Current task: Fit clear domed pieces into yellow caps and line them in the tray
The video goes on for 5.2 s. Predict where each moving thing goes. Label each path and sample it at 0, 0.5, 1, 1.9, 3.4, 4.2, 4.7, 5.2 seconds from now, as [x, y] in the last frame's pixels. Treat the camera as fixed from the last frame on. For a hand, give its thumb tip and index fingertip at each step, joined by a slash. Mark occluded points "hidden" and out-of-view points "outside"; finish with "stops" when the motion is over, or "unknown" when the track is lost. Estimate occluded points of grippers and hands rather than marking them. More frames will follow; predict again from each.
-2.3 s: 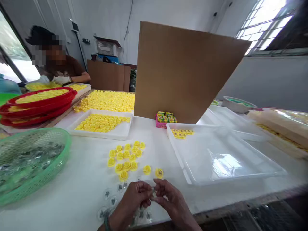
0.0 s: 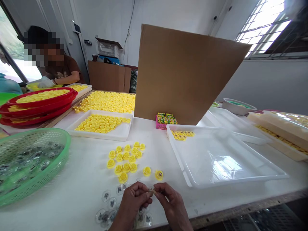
yellow cap: [147, 171] [147, 171] [147, 171] [153, 189] [158, 171] [154, 169] stops
yellow cap: [133, 167] [133, 167] [133, 167] [133, 167] [135, 165] [141, 174] stops
clear domed piece: [152, 190] [164, 191] [174, 192] [164, 190] [159, 171] [154, 168] stops
left hand: [153, 190]/[147, 191] [157, 191]/[155, 195] [163, 193]/[163, 196] [150, 191]/[156, 186] [136, 173]/[140, 170] [140, 194]/[145, 191] [152, 188]/[150, 186] [149, 185]/[147, 189]
right hand: [156, 191]/[155, 191] [154, 196]/[155, 190] [161, 195]/[159, 188] [160, 194]/[155, 188] [158, 180]/[152, 178] [154, 202]/[150, 209] [152, 186]/[153, 189] [152, 185]/[151, 187]

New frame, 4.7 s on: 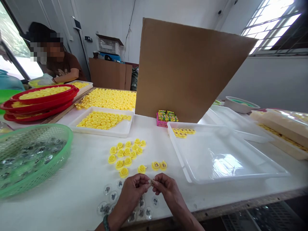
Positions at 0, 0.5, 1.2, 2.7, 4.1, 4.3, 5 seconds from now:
yellow cap: [142, 169] [142, 169] [145, 169] [150, 181] [156, 165] stops
clear domed piece: [151, 182] [150, 178] [161, 183] [150, 180] [156, 164] stops
left hand: [152, 183]/[150, 181] [149, 180]/[148, 183] [147, 172]/[149, 169] [149, 178]/[151, 184] [146, 178]/[147, 181] [145, 179]/[143, 182] [120, 176]/[122, 173]
right hand: [152, 181]/[153, 184] [152, 180]/[151, 182] [158, 187]/[157, 180] [153, 182]/[151, 186] [152, 177]/[148, 179] [148, 182]/[146, 185] [143, 183]/[141, 173]

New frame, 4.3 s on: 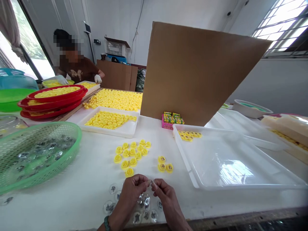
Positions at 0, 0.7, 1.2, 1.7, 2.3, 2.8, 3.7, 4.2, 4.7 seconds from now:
yellow cap: [129, 173] [132, 172] [146, 174] [146, 176] [152, 168] stops
clear domed piece: [152, 184] [151, 180] [147, 173] [147, 175] [152, 167] stops
clear domed piece: hidden hidden hidden hidden hidden hidden [145, 178] [145, 177] [141, 184]
left hand: [151, 180]/[149, 183] [126, 176]/[128, 173] [141, 172]/[145, 173] [145, 174]/[146, 175] [139, 176]/[141, 174] [141, 195]/[147, 199] [144, 179]/[146, 181] [144, 176]/[143, 178] [144, 186]/[143, 182]
right hand: [154, 184]/[152, 187] [149, 185]/[147, 175] [149, 176]/[144, 174] [148, 178]/[148, 178] [154, 172]/[150, 171] [155, 178]/[151, 181] [147, 180]/[146, 178] [146, 176]/[147, 170] [146, 192]/[139, 184]

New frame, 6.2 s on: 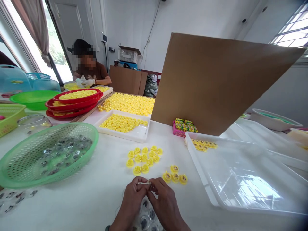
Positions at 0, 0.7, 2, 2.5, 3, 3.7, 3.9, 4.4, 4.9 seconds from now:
yellow cap: [137, 170] [153, 191] [160, 182] [164, 174] stops
yellow cap: [145, 168] [145, 168] [145, 168] [145, 168] [145, 168] [145, 168] [145, 168] [145, 168] [150, 177]
clear domed piece: [149, 184] [163, 189] [159, 181] [161, 175] stops
clear domed piece: hidden hidden hidden [161, 210] [159, 190] [153, 185] [156, 187] [156, 185] [164, 183]
left hand: [150, 182]/[148, 182] [149, 180]/[149, 178] [154, 183]/[154, 180] [155, 203]/[159, 207] [161, 194]/[159, 188] [152, 183]/[152, 180] [157, 187]/[153, 181] [151, 176]/[151, 170] [150, 180]/[149, 174]
right hand: [150, 190]/[147, 185] [162, 193]/[160, 185] [160, 181]/[158, 184] [168, 215]/[162, 211] [161, 187]/[158, 186] [156, 192]/[157, 175] [155, 191]/[155, 180] [155, 190]/[153, 182] [163, 185]/[161, 178]

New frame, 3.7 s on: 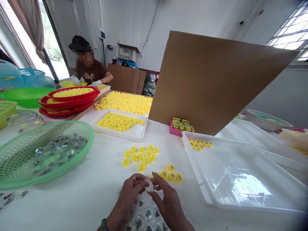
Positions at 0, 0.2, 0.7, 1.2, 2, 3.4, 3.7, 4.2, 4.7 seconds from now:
yellow cap: [141, 167] [141, 167] [141, 167] [146, 177] [147, 180] [163, 174] stops
yellow cap: [147, 161] [147, 161] [147, 161] [147, 161] [147, 161] [148, 162] [148, 174] [146, 172] [146, 172]
clear domed piece: [149, 184] [151, 186] [152, 184] [161, 182] [148, 180] [163, 173] stops
left hand: [148, 183]/[148, 180] [153, 186]/[149, 180] [147, 175]/[147, 170] [146, 180]/[145, 173] [142, 178]/[149, 176] [146, 168]/[153, 164] [147, 176]/[152, 171] [145, 182]/[149, 180] [149, 186]/[148, 184]
right hand: [152, 192]/[153, 174] [151, 191]/[151, 180] [151, 190]/[149, 182] [159, 184]/[157, 178] [152, 181]/[146, 181] [167, 186]/[160, 183] [162, 204]/[158, 198] [156, 198]/[153, 203] [152, 184]/[150, 188]

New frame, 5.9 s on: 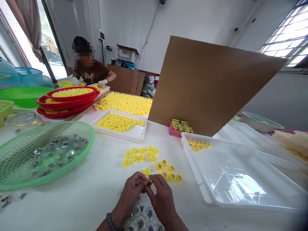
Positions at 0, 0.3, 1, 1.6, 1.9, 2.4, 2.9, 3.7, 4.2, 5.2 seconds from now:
yellow cap: [146, 172] [146, 172] [146, 172] [146, 171] [146, 172] [146, 173] [153, 171] [165, 174] stops
yellow cap: [127, 163] [127, 163] [127, 163] [127, 163] [127, 163] [127, 163] [129, 163] [144, 176] stops
clear domed piece: [148, 183] [148, 180] [149, 184] [147, 171] [146, 171] [147, 172] [153, 170] [165, 174] [165, 174] hidden
clear domed piece: hidden hidden hidden hidden hidden hidden hidden [156, 208] [155, 186] [150, 181]
left hand: [150, 179]/[146, 181] [149, 178]/[147, 177] [149, 180]/[146, 184] [145, 170]/[146, 170] [144, 170]/[146, 171] [146, 172]/[145, 172] [132, 164]/[131, 159] [144, 180]/[145, 172] [156, 191]/[158, 191] [149, 179]/[148, 181]
right hand: [149, 185]/[147, 179] [150, 183]/[148, 177] [149, 187]/[147, 178] [149, 173]/[147, 172] [150, 172]/[147, 173] [149, 171]/[150, 175] [155, 173]/[155, 173] [160, 201]/[156, 199] [155, 177]/[153, 177] [153, 178]/[153, 179]

